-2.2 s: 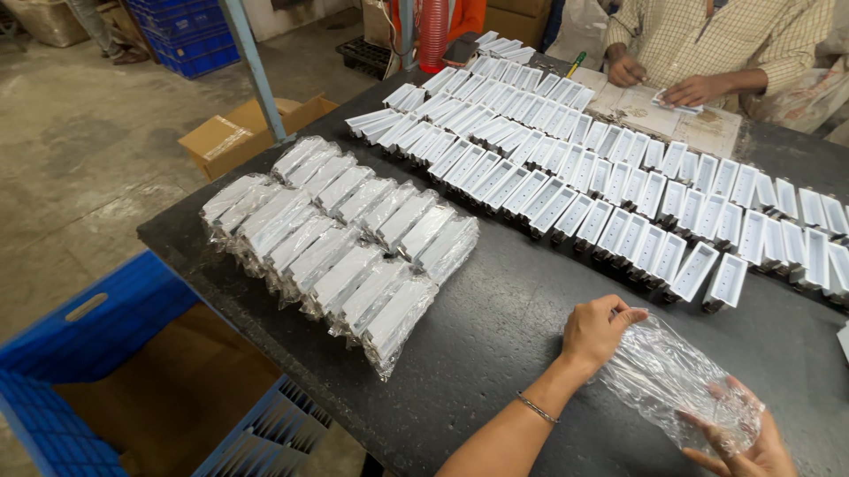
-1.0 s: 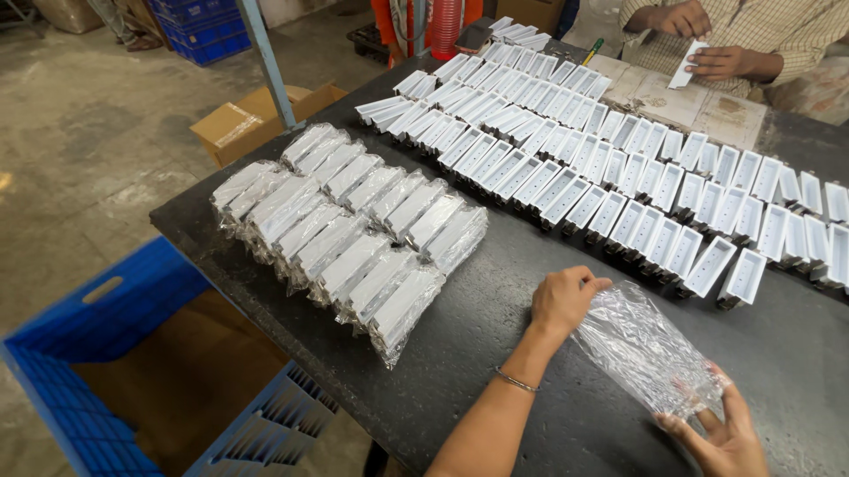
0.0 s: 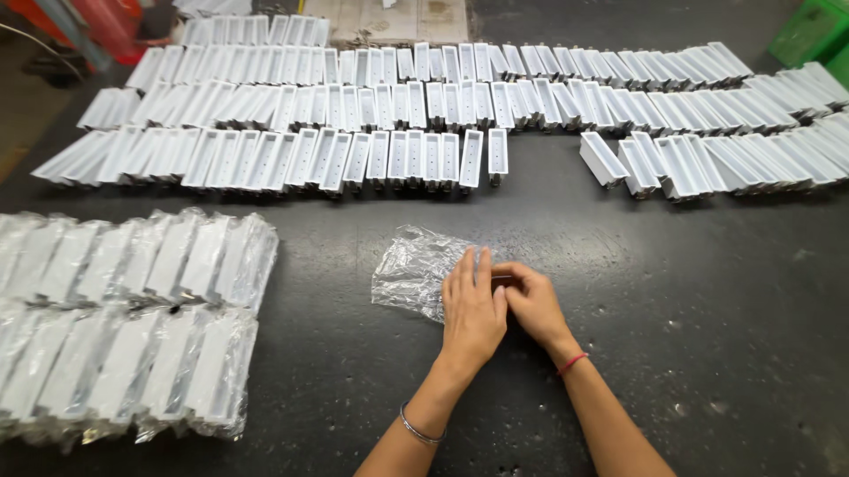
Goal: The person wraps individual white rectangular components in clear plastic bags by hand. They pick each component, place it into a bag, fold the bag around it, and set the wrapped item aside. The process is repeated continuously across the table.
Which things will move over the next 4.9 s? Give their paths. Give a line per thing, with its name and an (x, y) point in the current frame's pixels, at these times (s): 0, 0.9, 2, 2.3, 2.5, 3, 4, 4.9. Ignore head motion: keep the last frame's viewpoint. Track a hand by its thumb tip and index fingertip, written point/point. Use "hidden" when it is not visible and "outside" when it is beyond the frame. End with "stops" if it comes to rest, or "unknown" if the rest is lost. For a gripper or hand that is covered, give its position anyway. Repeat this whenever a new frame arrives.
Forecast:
white rectangular component: (497, 154) (506, 164) (471, 260) (464, 267) (461, 269) (455, 266) (478, 352) (495, 312)
clear plastic bag: (424, 272) (417, 254) (463, 268) (465, 270) (461, 269) (456, 267) (481, 346) (488, 296)
left hand: (500, 290)/(483, 248) (469, 273)/(456, 241) (520, 289)/(519, 266) (523, 293)/(526, 272) (524, 294)/(529, 275) (515, 289)/(523, 269) (489, 294)/(474, 292) (474, 251)/(465, 247)
right hand: (504, 288)/(495, 262) (504, 190)/(522, 184) (512, 288)/(496, 282) (511, 303)/(503, 290) (512, 307)/(505, 304) (494, 303)/(489, 302) (516, 296)/(511, 290) (512, 281)/(501, 280)

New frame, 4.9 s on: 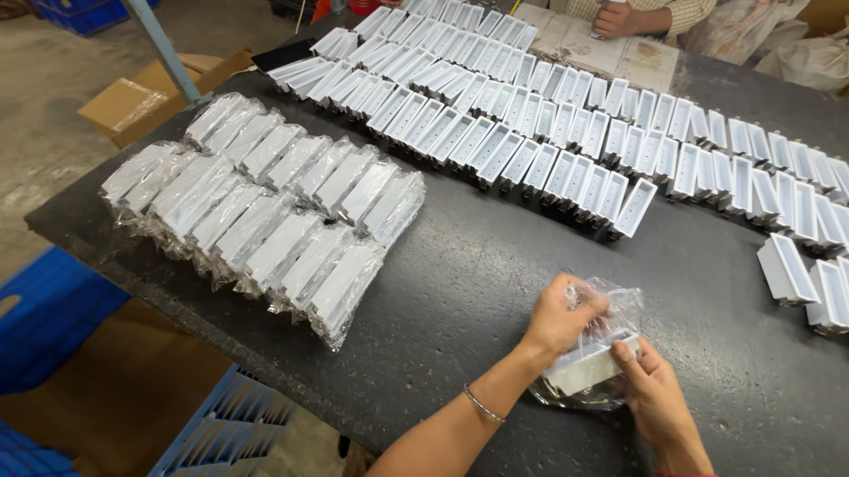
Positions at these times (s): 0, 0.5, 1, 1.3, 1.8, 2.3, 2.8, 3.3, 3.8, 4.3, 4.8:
white rectangular component: (590, 367) (604, 394) (597, 416) (592, 420) (623, 369) (593, 383) (588, 381) (600, 362) (591, 345) (591, 337) (579, 339)
clear plastic bag: (590, 347) (584, 365) (576, 398) (563, 400) (615, 343) (592, 366) (599, 377) (609, 356) (600, 340) (595, 336) (583, 337)
left hand: (603, 298)/(593, 289) (549, 250)/(544, 245) (585, 339)/(596, 316) (558, 325)/(561, 323) (598, 349)/(597, 324) (595, 316)/(583, 307) (601, 351)/(609, 329) (616, 345)/(624, 317) (605, 340)/(598, 317) (600, 336)/(605, 331) (595, 334)/(587, 309)
right hand: (621, 346)/(606, 339) (631, 360)/(609, 353) (604, 373)/(578, 363) (596, 378)/(579, 379) (661, 348)/(636, 344) (616, 363)/(600, 348) (619, 359)/(602, 346) (608, 362)/(620, 335) (599, 356)/(601, 327) (600, 343)/(604, 316) (608, 334)/(598, 322)

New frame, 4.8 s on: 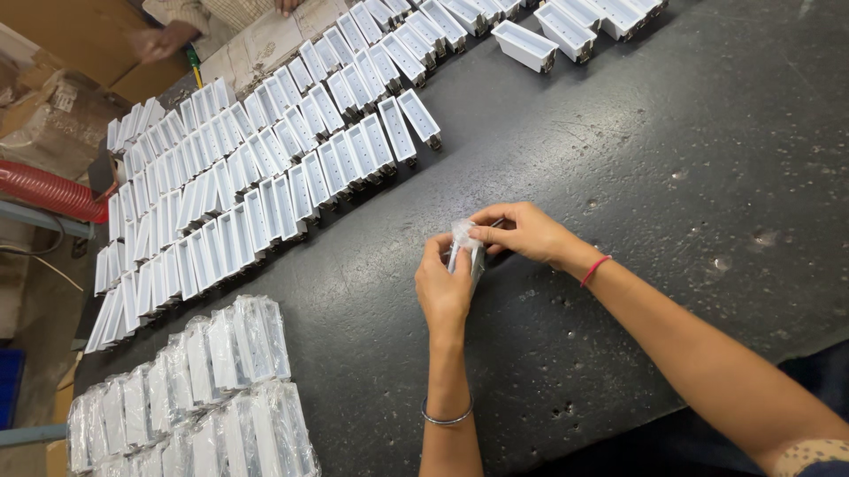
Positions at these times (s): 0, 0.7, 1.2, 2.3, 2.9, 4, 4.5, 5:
white rectangular component: (466, 257) (468, 247) (474, 243) (485, 252) (486, 269) (487, 247) (477, 250) (478, 253)
clear plastic bag: (466, 253) (469, 243) (474, 238) (485, 246) (486, 264) (487, 241) (478, 243) (479, 247)
left hand: (464, 246)/(444, 235) (465, 246)/(452, 234) (472, 243)/(454, 221) (482, 233)/(472, 211) (481, 237)/(475, 218) (484, 241)/(482, 215) (471, 242)/(466, 218) (482, 240)/(472, 219)
right hand: (477, 231)/(469, 226) (475, 225)/(473, 227) (482, 215)/(475, 226) (488, 202)/(480, 211) (484, 211)/(480, 215) (489, 206)/(484, 220) (489, 218)/(471, 222) (486, 231)/(473, 224)

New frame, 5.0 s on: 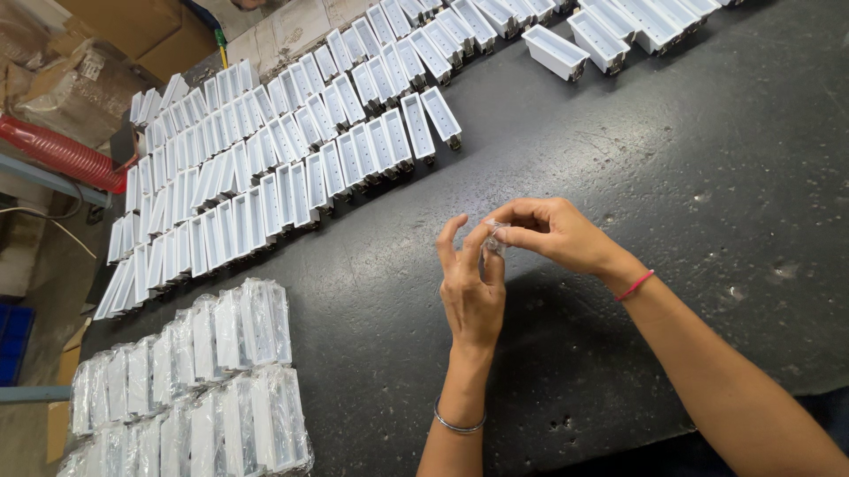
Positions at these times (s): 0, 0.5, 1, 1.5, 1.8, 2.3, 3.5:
white rectangular component: (490, 258) (494, 255) (493, 257) (510, 249) (506, 243) (501, 246) (327, 297)
clear plastic bag: (491, 252) (496, 249) (495, 251) (510, 244) (507, 239) (502, 243) (327, 297)
left hand: (494, 245)/(486, 224) (494, 247)/(489, 219) (496, 246)/(491, 226) (507, 248)/(501, 234) (511, 250)/(508, 243) (506, 245)/(486, 232) (339, 313)/(314, 294)
right hand: (500, 236)/(486, 229) (505, 225)/(494, 224) (511, 237)/(492, 228) (514, 227)/(506, 225) (517, 225)/(507, 222) (520, 227)/(505, 223) (531, 179)/(527, 183)

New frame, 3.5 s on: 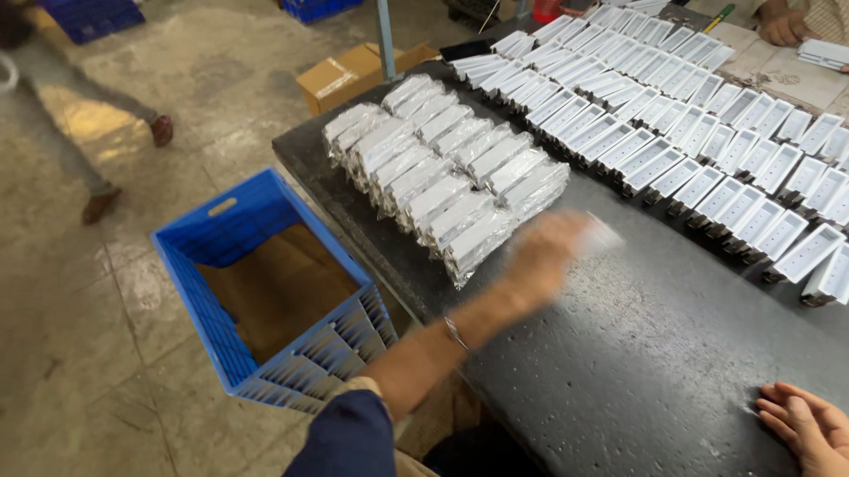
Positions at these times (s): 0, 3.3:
left hand: (571, 253)/(583, 225) (688, 410)/(694, 394)
right hand: (797, 395)/(781, 390) outside

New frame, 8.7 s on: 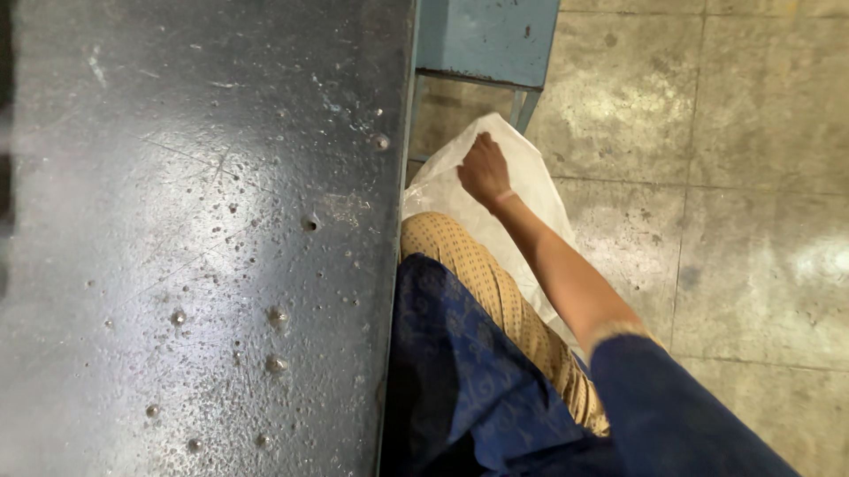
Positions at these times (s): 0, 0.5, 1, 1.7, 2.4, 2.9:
clear plastic bag: hidden hidden (507, 126) outside outside outside
right hand: (454, 166)/(464, 156) (495, 192)/(488, 181) (537, 119)/(530, 104) outside/(53, 474) outside outside

